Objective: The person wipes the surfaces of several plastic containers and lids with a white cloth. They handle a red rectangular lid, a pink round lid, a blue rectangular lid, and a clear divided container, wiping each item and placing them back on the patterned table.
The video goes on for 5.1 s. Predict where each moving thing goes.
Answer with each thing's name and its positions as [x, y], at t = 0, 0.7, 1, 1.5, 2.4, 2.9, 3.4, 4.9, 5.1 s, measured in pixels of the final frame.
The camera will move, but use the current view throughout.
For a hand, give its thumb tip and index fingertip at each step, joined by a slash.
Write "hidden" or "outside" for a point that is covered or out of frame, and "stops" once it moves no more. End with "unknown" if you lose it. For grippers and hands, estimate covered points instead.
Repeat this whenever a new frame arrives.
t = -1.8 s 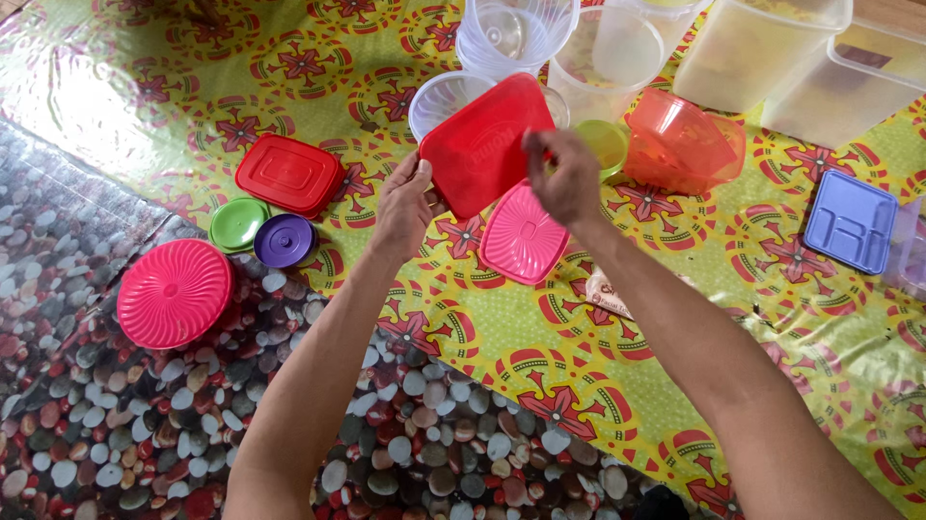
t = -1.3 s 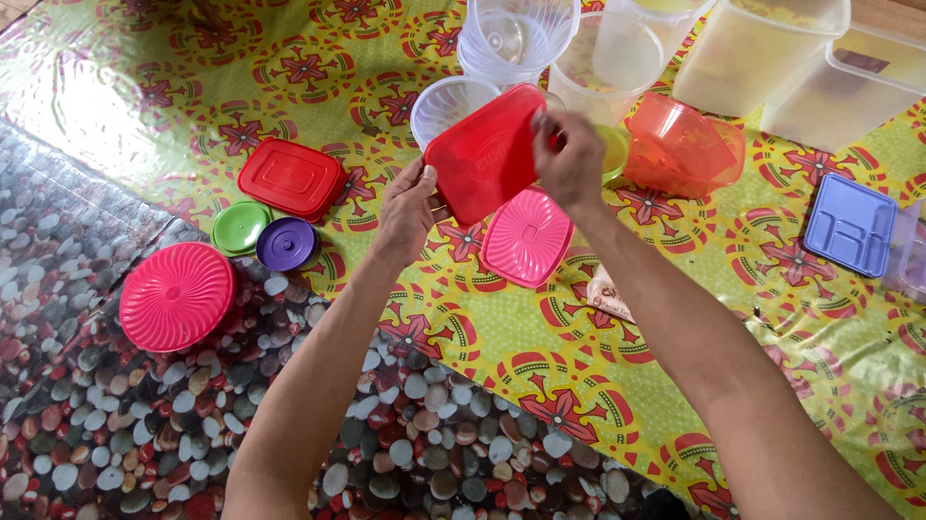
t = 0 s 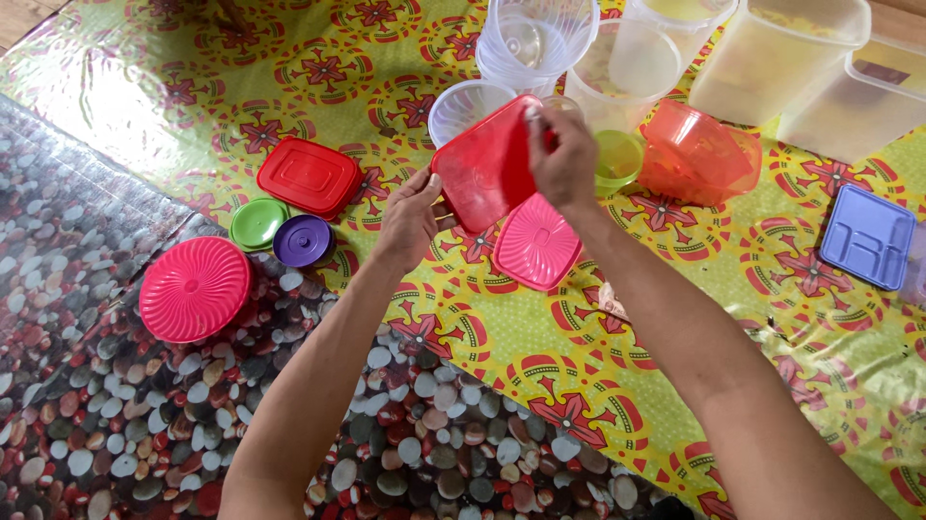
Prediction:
red rectangular lid: [489, 163] [492, 151] [494, 148] [495, 172] [505, 184] [518, 220] [487, 195] [492, 187] [487, 173]
small white cloth: [531, 113] [526, 144] [508, 172] [509, 158] [543, 129] [532, 133] [491, 148] [538, 113] [550, 126]
left hand: [436, 174]/[452, 164] [430, 170]/[445, 157] [430, 165]/[446, 154] [462, 197]/[465, 184] [469, 212]/[472, 201] [499, 227]/[489, 200] [472, 202]/[479, 191] [469, 206]/[475, 194] [458, 201]/[465, 192]
right hand: [533, 122]/[533, 109] [532, 149]/[528, 144] [512, 182]/[509, 174] [513, 170]/[511, 156] [546, 137]/[551, 128] [543, 134]/[538, 131] [497, 151]/[493, 134] [543, 119]/[543, 110] [554, 120]/[549, 123]

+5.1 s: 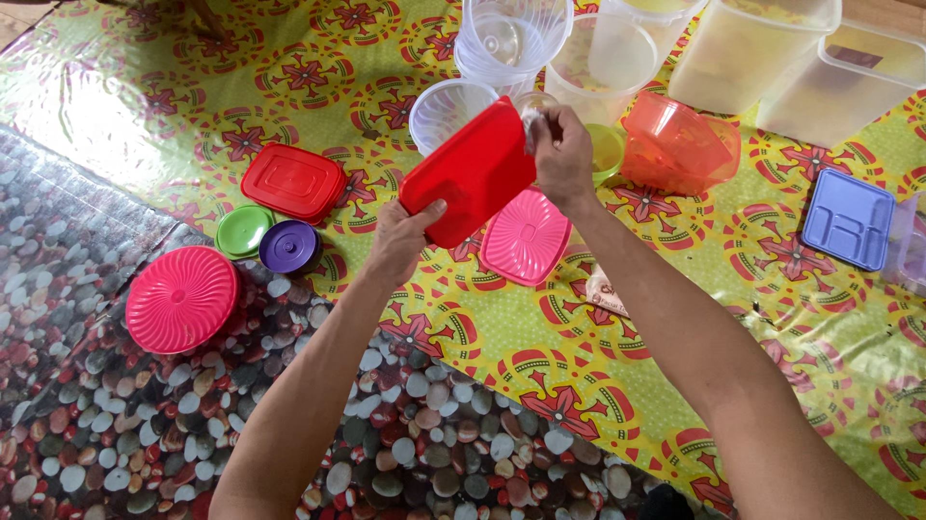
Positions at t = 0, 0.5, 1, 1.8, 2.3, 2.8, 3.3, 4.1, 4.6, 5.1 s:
red rectangular lid: [469, 172] [434, 150] [428, 196] [305, 181] [276, 159] [266, 157] [292, 177] stops
pink ribbed rectangular lid: [527, 235] [527, 235] [527, 235] [527, 235] [527, 235] [527, 235] [527, 235] [521, 238] [541, 204] [524, 191]
small white cloth: [531, 123] [516, 149] [467, 162] [397, 180] [389, 198] [429, 201] [514, 214] [561, 253] [548, 194] [526, 193]
left hand: [443, 201]/[449, 192] [404, 190]/[407, 183] [430, 252]/[421, 207] [308, 223]/[310, 224] [292, 193]/[290, 193] [280, 186]/[265, 193] [407, 222]/[406, 230] [488, 254]/[485, 257] [499, 219]/[503, 215] [482, 206]/[488, 204]
right hand: [534, 117]/[530, 120] [525, 142]/[517, 143] [453, 170]/[464, 185] [401, 165]/[390, 183] [385, 192]/[384, 186] [428, 206]/[429, 193] [510, 212]/[512, 206] [559, 250]/[561, 245] [543, 200]/[542, 189] [527, 201]/[526, 192]

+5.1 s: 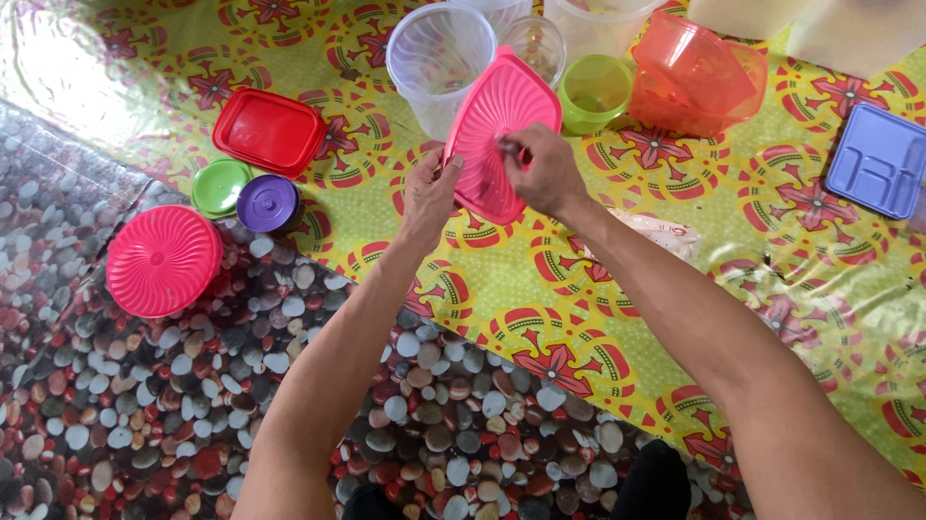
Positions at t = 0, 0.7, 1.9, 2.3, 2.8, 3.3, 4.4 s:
pink ribbed rectangular lid: [502, 139] [508, 133] [500, 151] [502, 155] [500, 148] [499, 140] [514, 111]
small white cloth: [503, 142] [522, 126] [499, 131] [528, 106] [518, 124] [511, 118] [561, 90]
left hand: [458, 156]/[466, 154] [465, 152]/[469, 150] [433, 112]/[444, 153] [433, 114]/[439, 159] [431, 113]/[449, 151] [429, 129]/[445, 166] [468, 147]/[471, 119]
right hand: [505, 150]/[504, 140] [515, 130]/[520, 126] [507, 135]/[500, 122] [529, 113]/[525, 106] [521, 131]/[518, 120] [521, 126]/[523, 119] [550, 96]/[559, 92]

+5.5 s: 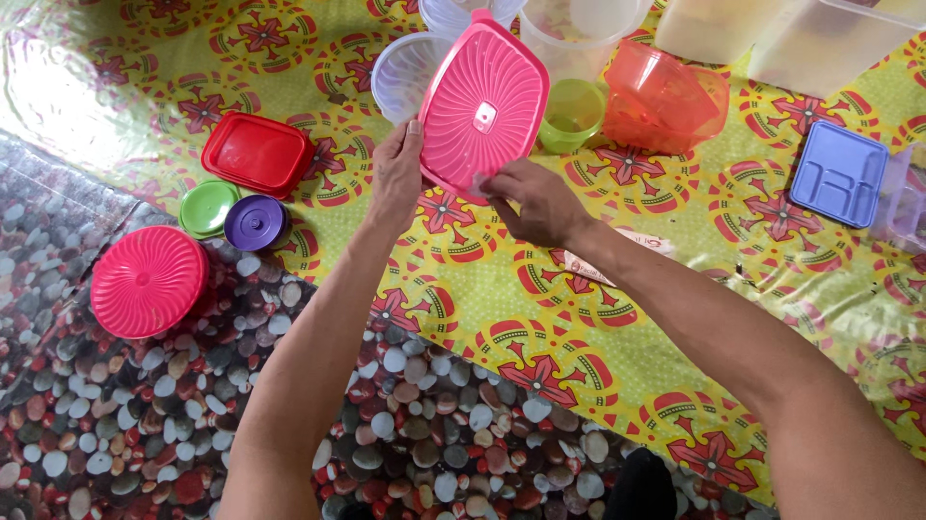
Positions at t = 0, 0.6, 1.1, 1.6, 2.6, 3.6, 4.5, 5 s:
pink ribbed rectangular lid: [483, 111] [498, 123] [509, 120] [514, 130] [515, 143] [491, 141] [500, 115] [480, 87]
small white cloth: [480, 185] [495, 142] [497, 124] [492, 122] [531, 79] [555, 99] [555, 90] [508, 180]
left hand: [414, 117]/[439, 113] [428, 131]/[449, 123] [443, 131]/[463, 123] [449, 140]/[468, 131] [471, 169]/[470, 147] [443, 142]/[450, 122] [451, 138]/[461, 114] [440, 123]/[444, 93]
right hand: [492, 191]/[487, 185] [496, 153]/[491, 142] [497, 140]/[494, 129] [492, 133]/[490, 127] [539, 63]/[541, 72] [538, 91]/[543, 87] [555, 88]/[558, 95] [508, 164]/[513, 170]

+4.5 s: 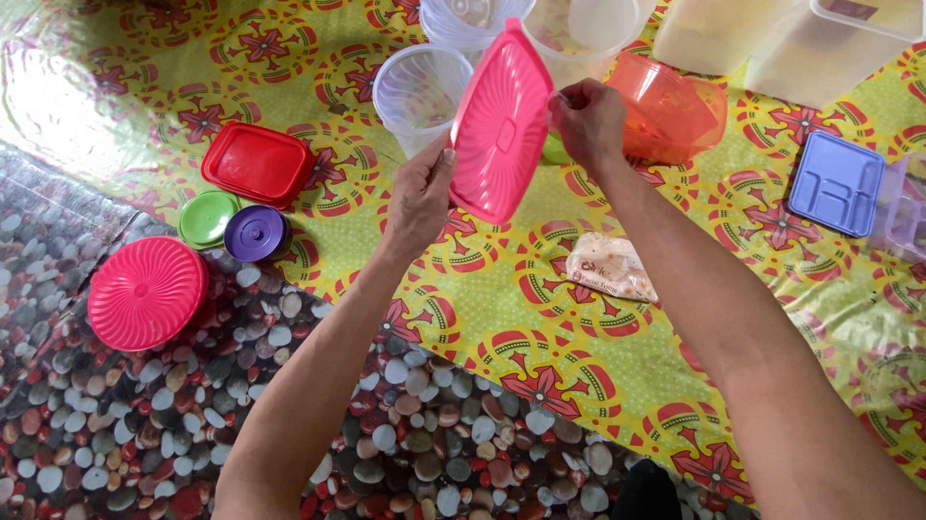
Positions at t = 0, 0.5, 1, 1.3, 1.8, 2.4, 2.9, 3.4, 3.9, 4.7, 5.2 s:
pink ribbed rectangular lid: [501, 127] [480, 99] [483, 115] [492, 122] [487, 129] [505, 163] [486, 114] [465, 132] [471, 147] [515, 161] [510, 154]
small white cloth: [554, 101] [508, 190] [489, 206] [446, 192] [450, 197] [509, 93] [522, 98] [535, 103] [548, 107] [505, 111] [463, 147]
left hand: [452, 150]/[461, 127] [440, 135]/[444, 106] [435, 138]/[444, 114] [434, 145]/[448, 127] [426, 152]/[443, 140] [444, 167]/[461, 152] [467, 188]/[467, 152] [402, 166]/[421, 175] [433, 165]/[441, 167] [455, 171]/[476, 172] [432, 149]/[461, 164]
right hand: [554, 99]/[557, 106] [508, 174]/[513, 180] [486, 202]/[489, 198] [454, 196]/[454, 184] [455, 203]/[456, 192] [509, 98]/[513, 97] [483, 110]/[497, 126] [508, 121]/[506, 126] [555, 94]/[556, 93] [507, 114]/[501, 103] [480, 153]/[465, 142]

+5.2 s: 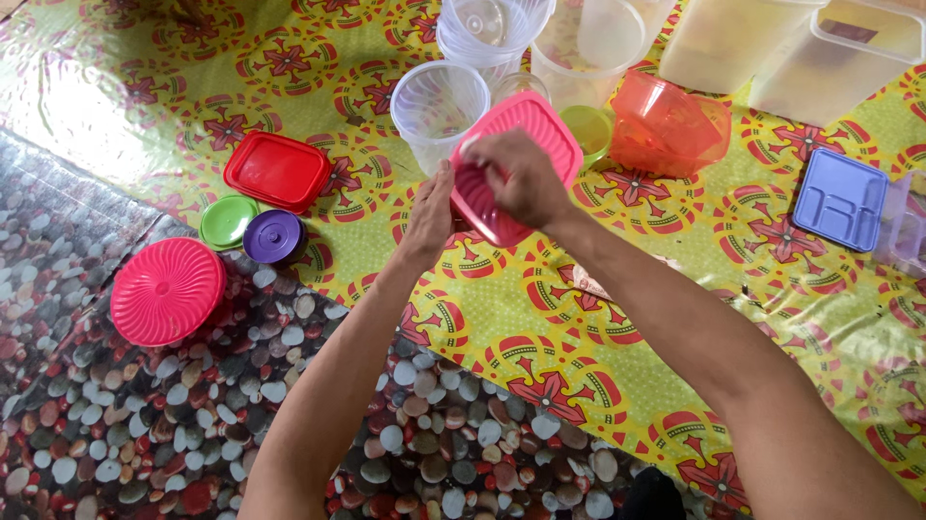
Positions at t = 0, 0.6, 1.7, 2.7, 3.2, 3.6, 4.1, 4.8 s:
pink ribbed rectangular lid: [517, 168] [497, 143] [459, 113] [484, 140] [485, 136] [489, 139] [490, 166] [482, 175]
small white cloth: [472, 159] [449, 162] [466, 186] [540, 110] [495, 126] [482, 126] [490, 121] [488, 150]
left hand: [442, 161]/[469, 176] [431, 160]/[455, 162] [400, 144]/[431, 140] [425, 156]/[455, 161] [423, 153]/[452, 159] [426, 156]/[454, 163] [428, 164]/[453, 181] [425, 163]/[451, 186]
right hand: [488, 165]/[474, 154] [464, 178]/[452, 162] [477, 197]/[473, 186] [535, 106]/[544, 107] [504, 127]/[505, 122] [492, 133]/[489, 123] [500, 125]/[491, 120] [498, 158]/[502, 160]

